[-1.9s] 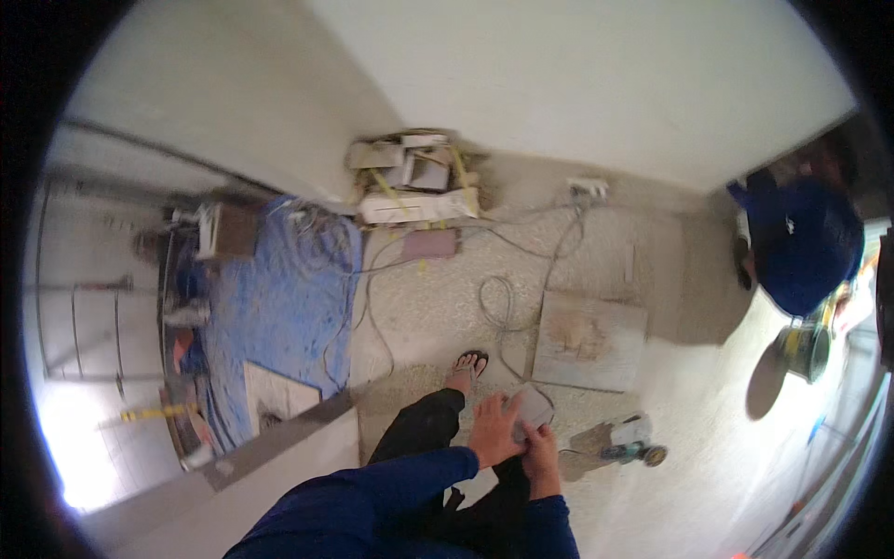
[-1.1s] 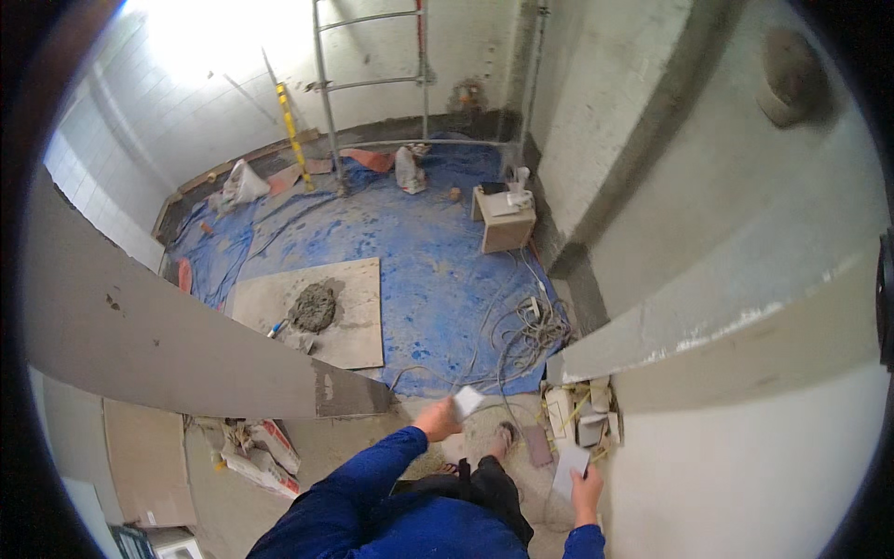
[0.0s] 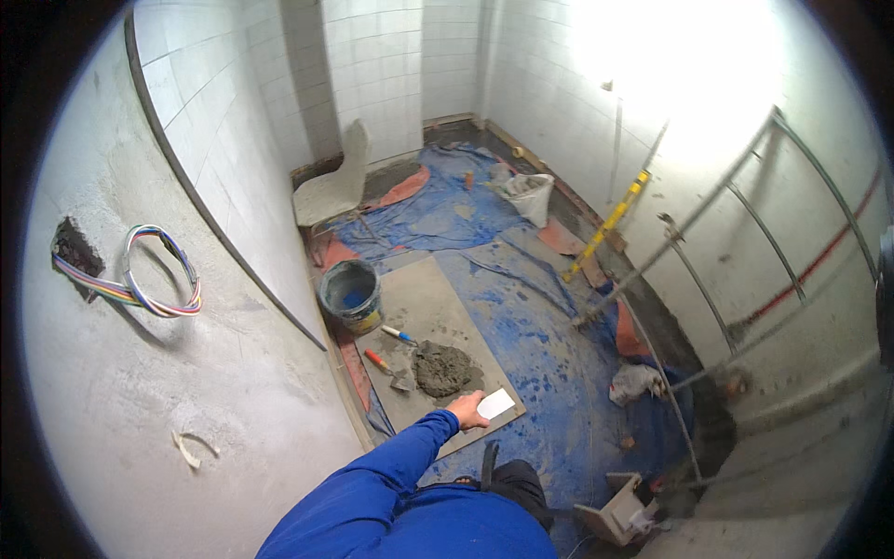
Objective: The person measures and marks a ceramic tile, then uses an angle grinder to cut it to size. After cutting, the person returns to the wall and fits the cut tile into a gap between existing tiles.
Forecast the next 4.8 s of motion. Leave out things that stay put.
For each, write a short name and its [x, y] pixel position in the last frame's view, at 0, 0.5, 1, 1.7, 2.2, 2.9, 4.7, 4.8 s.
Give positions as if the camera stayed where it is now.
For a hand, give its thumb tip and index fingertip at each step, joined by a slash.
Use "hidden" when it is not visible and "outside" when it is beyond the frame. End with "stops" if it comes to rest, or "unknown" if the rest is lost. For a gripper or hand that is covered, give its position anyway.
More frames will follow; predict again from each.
small narrow light-grey tile piece: [494, 405] [385, 411] [409, 378] [355, 209] [352, 198] [350, 172] stops
larger grey tile with ribbed back: hidden [633, 413] [531, 224] [487, 185] [461, 163] [318, 100] outside outside
left hand: [486, 425]/[481, 398] [399, 422]/[375, 422] [423, 379]/[417, 398] [363, 211]/[353, 222] [360, 197]/[356, 210] [314, 101]/[314, 104] outside outside
right hand: [573, 527]/[573, 529] [633, 414]/[641, 414] [534, 224]/[532, 221] [523, 214]/[531, 220] [466, 159]/[465, 161] [331, 73]/[331, 72] outside outside

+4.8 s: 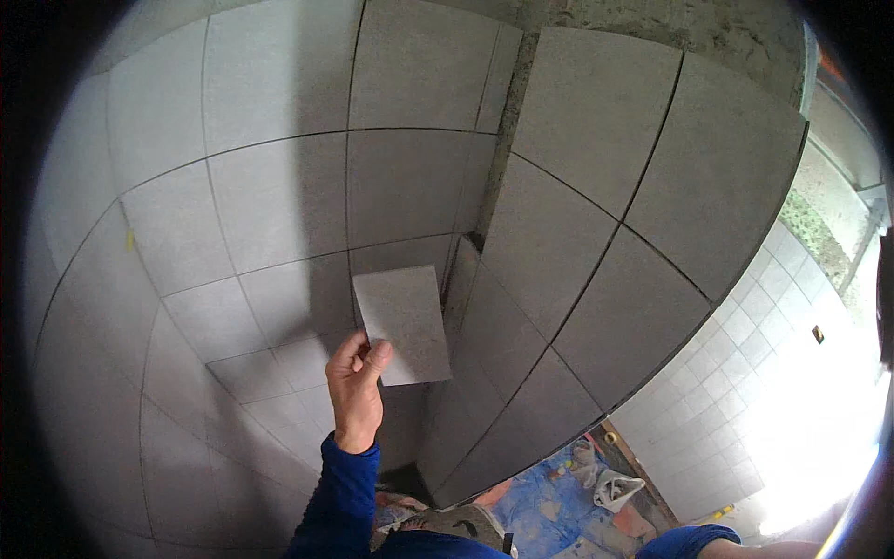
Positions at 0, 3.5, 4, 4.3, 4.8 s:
right hand: [693, 496]/[698, 500] outside outside outside outside

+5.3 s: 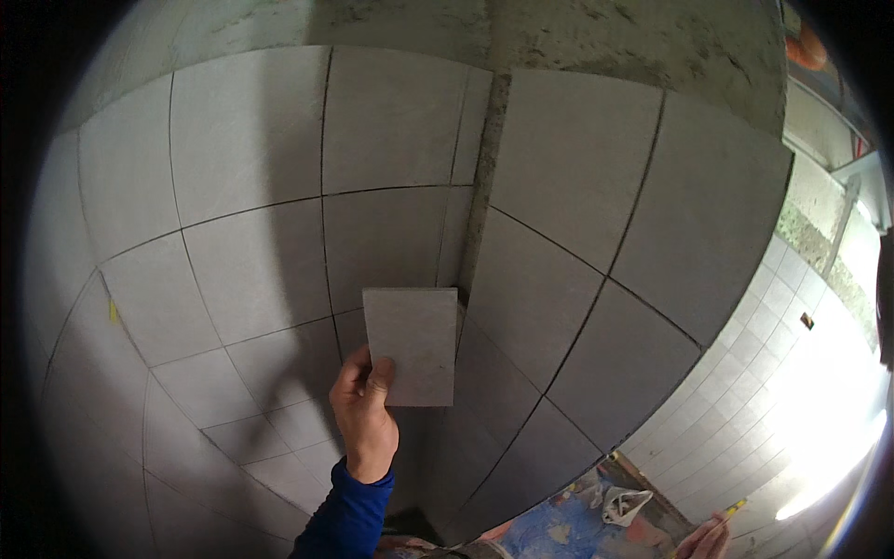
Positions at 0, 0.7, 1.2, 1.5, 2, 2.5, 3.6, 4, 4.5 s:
larger grey tile with ribbed back: [411, 347] [453, 291] [494, 205] [492, 179] [451, 162] [515, 146] [508, 144] [513, 150] [519, 155]
yellow wooden pencil: hidden [490, 184] [511, 105] [511, 79] [548, 47] [518, 32] [506, 42] outside outside
left hand: [383, 366]/[385, 349] [415, 301]/[425, 284] [452, 272]/[461, 260] [467, 236]/[479, 248] [429, 239]/[418, 217] [464, 218]/[465, 208] [485, 191]/[503, 192] [482, 193]/[496, 199] [486, 198]/[497, 203]
right hand: [700, 537]/[693, 534] [492, 215]/[514, 194] [513, 146]/[539, 131] [514, 120]/[541, 116] [486, 83]/[517, 87] [525, 91]/[529, 68] [510, 68]/[525, 51] outside [514, 9]/[547, 34]

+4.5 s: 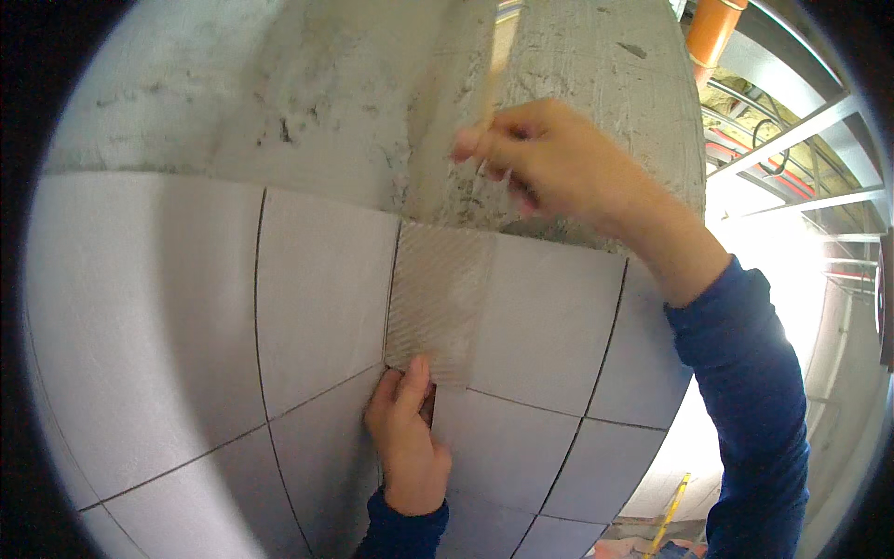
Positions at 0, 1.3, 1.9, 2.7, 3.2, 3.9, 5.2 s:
yellow wooden pencil: [494, 77] [517, 164] [502, 168] [497, 156] [490, 154] [476, 333] [444, 418]
left hand: [416, 359]/[421, 359] [420, 370]/[426, 376] [423, 375]/[426, 376] [417, 367]/[424, 365] [414, 369]/[416, 375] [413, 362]/[423, 366] [447, 460]/[437, 438]
right hand: [474, 141]/[489, 169] [465, 216]/[486, 219] [460, 224]/[484, 224] [454, 211]/[480, 216] [449, 210]/[475, 213] [412, 322]/[401, 305] [502, 362]/[436, 302]

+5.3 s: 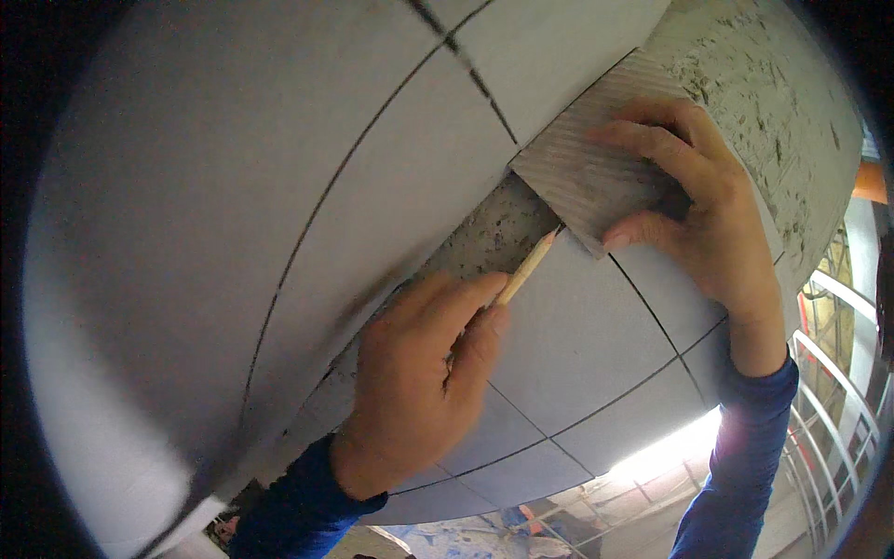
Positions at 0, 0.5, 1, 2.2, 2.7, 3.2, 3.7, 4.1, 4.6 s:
larger grey tile with ribbed back: [598, 161] [589, 158] [585, 156] [687, 456] outside outside outside outside outside
yellow wooden pencil: [525, 270] [518, 249] [520, 253] hidden [443, 503] [423, 533] [411, 551] outside outside
left hand: [491, 317]/[489, 286] [487, 285]/[485, 260] [489, 283]/[492, 256] [534, 419]/[537, 388] [443, 518]/[437, 520] [396, 498]/[391, 499] [416, 547]/[405, 551] outside/[474, 558] outside
right hand: [613, 242]/[605, 136] [611, 239]/[602, 132] [606, 240]/[599, 130] [647, 456]/[682, 421] outside outside outside outside outside

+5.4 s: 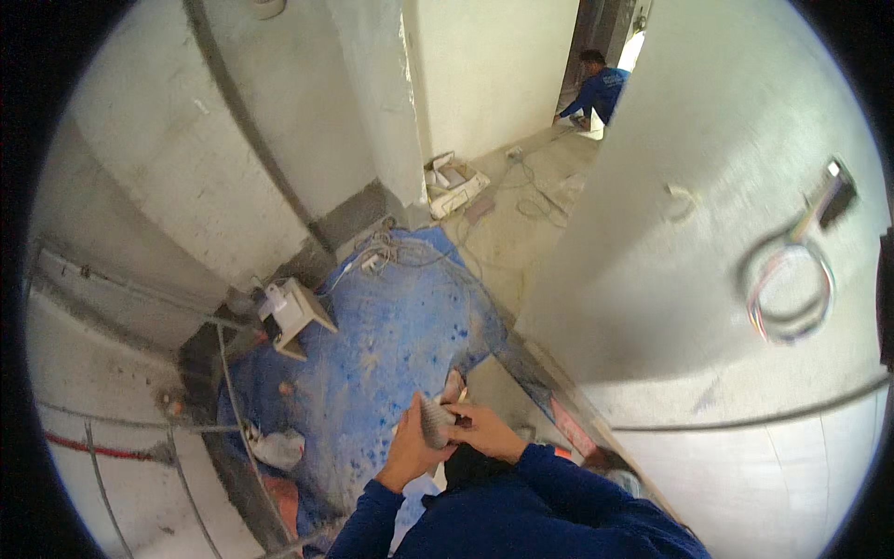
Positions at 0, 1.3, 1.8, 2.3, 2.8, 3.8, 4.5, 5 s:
larger grey tile with ribbed back: [434, 421] [490, 158] [549, 171] [599, 180] [560, 220] [550, 175] [557, 165] [560, 159]
yellow wooden pencil: [460, 398] [555, 206] [639, 198] [679, 196] [594, 191] [578, 157] stops
left hand: [451, 448]/[408, 397] [487, 148]/[487, 168] [559, 163]/[548, 183] [604, 174]/[603, 196] [565, 223]/[552, 219] [541, 170]/[549, 169] [548, 163]/[557, 157] [551, 155]/[560, 149]
right hand: [447, 428]/[444, 413] [552, 198]/[559, 210] [634, 191]/[639, 200] [669, 193]/[672, 198] [589, 186]/[589, 189] [573, 154]/[569, 156] [571, 152]/[570, 163] [571, 164]/[572, 163]

